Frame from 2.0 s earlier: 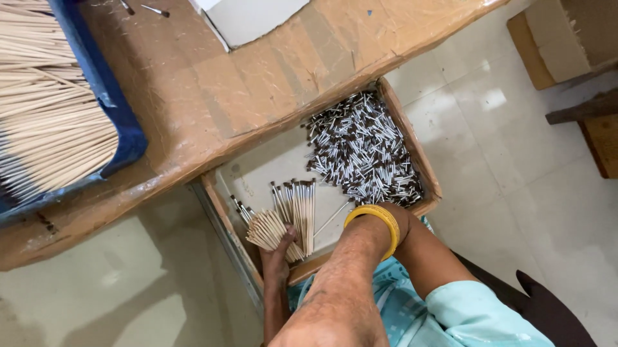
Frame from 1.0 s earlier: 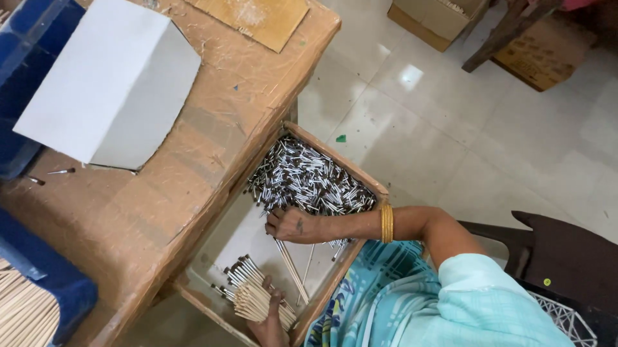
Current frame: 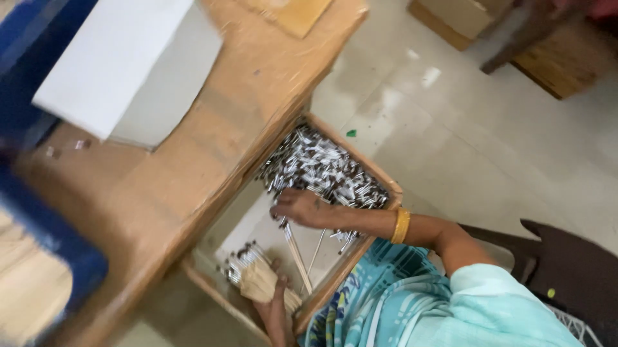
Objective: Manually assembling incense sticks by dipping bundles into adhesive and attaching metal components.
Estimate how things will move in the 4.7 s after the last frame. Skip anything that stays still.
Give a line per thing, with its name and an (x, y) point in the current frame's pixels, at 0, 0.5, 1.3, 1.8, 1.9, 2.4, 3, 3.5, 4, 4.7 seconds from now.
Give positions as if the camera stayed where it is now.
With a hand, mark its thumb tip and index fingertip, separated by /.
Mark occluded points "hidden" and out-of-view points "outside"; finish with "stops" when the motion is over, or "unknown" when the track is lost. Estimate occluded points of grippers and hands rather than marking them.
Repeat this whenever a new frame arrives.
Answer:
bundle of wooden sticks: (265, 284) (254, 277) (269, 281) (249, 285) (247, 284) (267, 277) (250, 283) (251, 279) (255, 282) (249, 284)
single wooden stick: hidden hidden hidden (263, 262) (267, 264) (272, 250) (277, 256) hidden hidden hidden
left hand: (283, 277)/(259, 265) (273, 272)/(260, 264) (279, 282)/(267, 273) (267, 280)/(257, 274) (265, 276)/(259, 269) (277, 272)/(266, 265) (271, 278)/(265, 275) (269, 272)/(267, 266) (273, 281)/(264, 273) (268, 272)/(268, 266)
right hand: (289, 216)/(277, 214) (272, 215)/(270, 213) (266, 229)/(265, 226) (254, 212)/(247, 210) (256, 221)/(254, 219) (266, 229)/(269, 230) (259, 206)/(252, 203) (261, 222)/(263, 223) (262, 216)/(257, 213) (259, 224)/(257, 226)

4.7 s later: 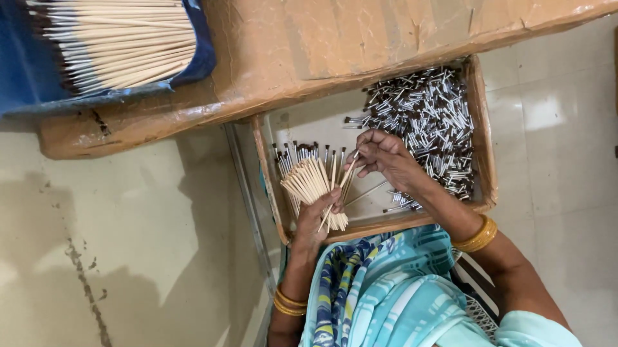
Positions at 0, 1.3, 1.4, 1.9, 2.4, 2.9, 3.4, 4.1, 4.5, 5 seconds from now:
bundle of wooden sticks: (312, 189) (312, 188) (313, 188) (334, 200) (310, 188) (315, 188) (340, 201) (311, 189) (342, 203) (307, 191)
left hand: (335, 192)/(336, 187) (333, 192)/(334, 185) (334, 193)/(334, 185) (339, 209)/(335, 192) (330, 195)/(324, 184) (337, 193)/(339, 187) (345, 205)/(335, 191) (332, 192)/(334, 185) (345, 203)/(335, 187) (327, 196)/(318, 184)
right hand: (364, 146)/(359, 146) (361, 145)/(359, 148) (367, 144)/(364, 149) (350, 150)/(351, 150) (358, 122)/(353, 113) (365, 145)/(363, 148) (346, 152)/(349, 156) (358, 144)/(355, 146) (351, 151)/(353, 156) (353, 121)/(352, 111)

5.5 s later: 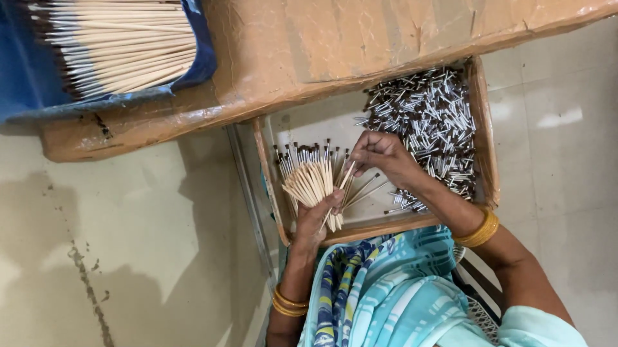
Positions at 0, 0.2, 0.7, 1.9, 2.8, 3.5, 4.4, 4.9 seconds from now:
bundle of wooden sticks: (313, 189) (346, 207) (305, 193) (310, 197) (339, 204) (317, 201) (311, 194) (311, 194)
left hand: (338, 194)/(335, 189) (346, 204)/(338, 190) (325, 202)/(320, 195) (330, 205)/(325, 196) (343, 203)/(336, 189) (331, 209)/(324, 196) (334, 199)/(335, 194) (336, 197)/(335, 192)
right hand: (359, 151)/(357, 154) (355, 157)/(354, 161) (370, 128)/(364, 118) (363, 125)/(361, 111) (350, 161)/(350, 165) (353, 132)/(351, 124) (358, 153)/(356, 158) (360, 152)/(359, 157)

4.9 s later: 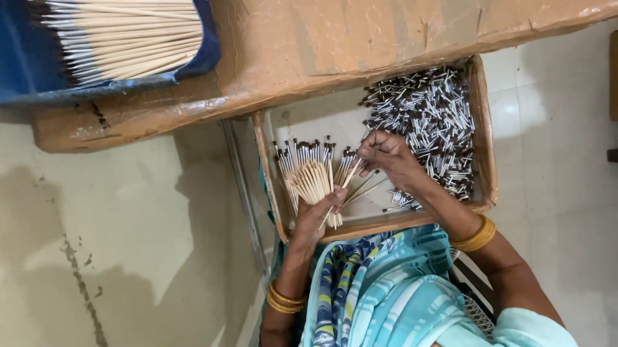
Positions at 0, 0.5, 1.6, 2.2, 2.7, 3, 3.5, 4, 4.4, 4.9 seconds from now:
bundle of wooden sticks: (314, 188) (344, 197) (334, 199) (348, 204) (315, 193) (313, 186) (324, 187) (308, 197) (317, 189) (319, 189)
left hand: (339, 192)/(338, 187) (336, 205)/(333, 188) (346, 199)/(342, 189) (350, 204)/(343, 190) (333, 203)/(329, 195) (335, 191)/(331, 180) (347, 193)/(346, 186) (326, 201)/(321, 192) (337, 194)/(335, 185) (341, 196)/(342, 187)
right hand: (366, 148)/(364, 152) (376, 157)/(375, 145) (364, 157)/(364, 163) (364, 156)/(366, 161) (381, 151)/(377, 141) (373, 135)/(376, 130) (364, 154)/(364, 157) (362, 145)/(361, 136) (360, 146)/(356, 149) (370, 150)/(365, 157)

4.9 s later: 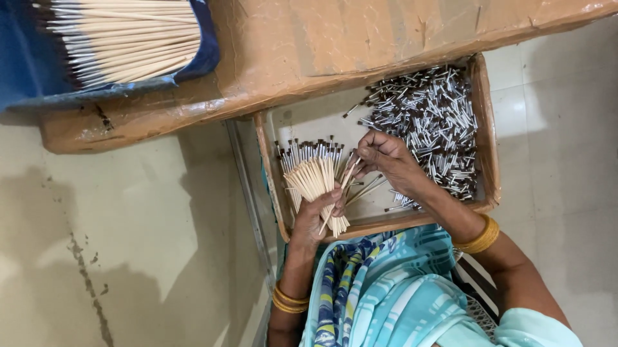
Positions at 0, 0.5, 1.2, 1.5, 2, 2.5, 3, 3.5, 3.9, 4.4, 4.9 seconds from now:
bundle of wooden sticks: (316, 188) (328, 195) (297, 190) (311, 185) (307, 187) (320, 183) (311, 190) (309, 184) (313, 184) (320, 183) (311, 190)
single wooden stick: hidden hidden hidden hidden hidden hidden hidden (328, 183) (337, 183) (351, 179) (345, 185)
left hand: (338, 194)/(338, 186) (332, 198)/(326, 183) (320, 186)/(305, 176) (326, 190)/(320, 184) (327, 192)/(324, 187) (340, 189)/(340, 182) (329, 199)/(325, 191) (329, 191)/(324, 186) (332, 186)/(335, 181) (346, 190)/(344, 185) (327, 199)/(323, 192)
right hand: (365, 149)/(361, 155) (350, 166)/(345, 167) (329, 176)/(313, 165) (345, 163)/(326, 156) (354, 123)/(350, 116) (372, 141)/(369, 145) (375, 114)/(369, 103) (380, 109)/(375, 99) (368, 134)/(364, 133) (366, 151)/(365, 155) (362, 111)/(356, 98)

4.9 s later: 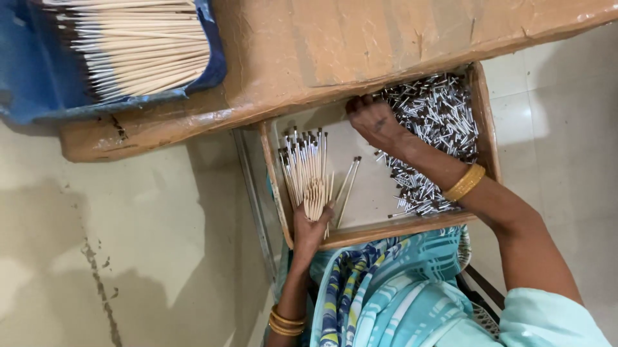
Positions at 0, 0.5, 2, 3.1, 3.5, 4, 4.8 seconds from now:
bundle of wooden sticks: (315, 198) (321, 195) (321, 196) (320, 200) (319, 201) (334, 205) (362, 214)
left hand: (332, 206)/(327, 199) (340, 196)/(343, 191) (345, 200)/(345, 195) (342, 203)/(342, 191) (345, 213)/(341, 199) (356, 210)/(355, 202) (373, 212)/(366, 201)
right hand: (364, 118)/(358, 105) (364, 153)/(363, 155) (369, 160)/(368, 163) (387, 169)/(387, 172) (425, 143)/(418, 146) (396, 161)/(395, 164) (386, 169)/(387, 172)

